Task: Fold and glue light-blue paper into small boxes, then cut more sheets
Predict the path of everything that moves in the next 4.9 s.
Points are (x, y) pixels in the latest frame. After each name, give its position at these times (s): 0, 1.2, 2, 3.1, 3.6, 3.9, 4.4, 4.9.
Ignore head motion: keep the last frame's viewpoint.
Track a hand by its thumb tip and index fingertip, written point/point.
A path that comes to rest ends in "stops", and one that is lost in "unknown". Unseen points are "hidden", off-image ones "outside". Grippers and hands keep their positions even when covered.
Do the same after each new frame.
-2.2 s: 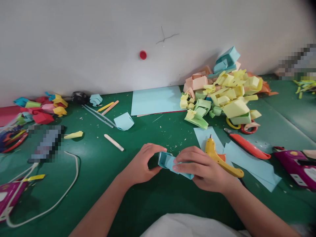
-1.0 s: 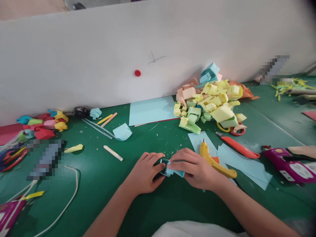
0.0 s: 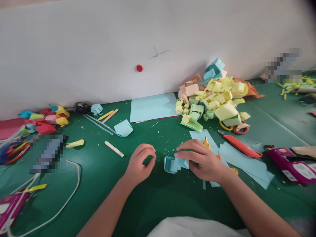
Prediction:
light-blue folded paper box: (173, 165) (170, 167) (167, 165) (168, 169) (171, 171) (170, 171) (168, 168) (166, 169)
yellow hot glue gun: (211, 154) (211, 154) (211, 154) (211, 154) (211, 154) (210, 160) (209, 152) (221, 149)
left hand: (153, 155)/(156, 159) (171, 174)/(169, 167) (163, 164)/(166, 159) (170, 173)/(170, 165) (168, 172)/(171, 171) (168, 170)/(169, 171) (165, 166)/(169, 165) (163, 165)/(166, 165)
right hand: (191, 157)/(176, 157) (179, 163)/(169, 161) (172, 167)/(162, 159) (170, 170)/(162, 157) (216, 159)/(217, 139) (220, 167)/(216, 151) (215, 161)/(211, 149) (218, 155)/(206, 154)

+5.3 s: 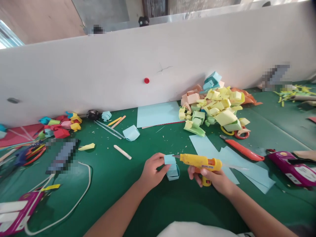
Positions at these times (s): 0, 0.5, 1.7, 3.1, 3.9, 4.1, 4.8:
yellow hot glue gun: (201, 163) (199, 166) (196, 171) stops
right hand: (199, 170)/(191, 174) (194, 173)/(193, 180) (192, 178)/(197, 183) (192, 178)/(197, 183) stops

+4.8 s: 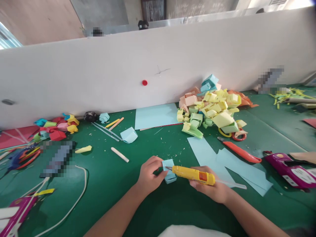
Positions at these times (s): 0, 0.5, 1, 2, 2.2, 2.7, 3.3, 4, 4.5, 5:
yellow hot glue gun: (194, 174) (194, 176) (194, 175) (198, 174) (198, 173) (203, 173) (199, 175) stops
right hand: (189, 183)/(197, 187) (189, 183)/(198, 186) (190, 183)/(197, 187) (193, 182)/(201, 185) (194, 181)/(201, 185) (197, 181)/(201, 185) (196, 183)/(193, 185) (194, 182)/(201, 186) (193, 181)/(202, 183) (194, 181)/(203, 184)

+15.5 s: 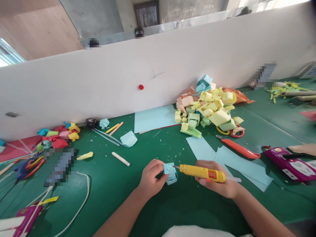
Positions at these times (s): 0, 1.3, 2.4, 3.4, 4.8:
right hand: (199, 180)/(200, 184) (194, 180)/(205, 183) stops

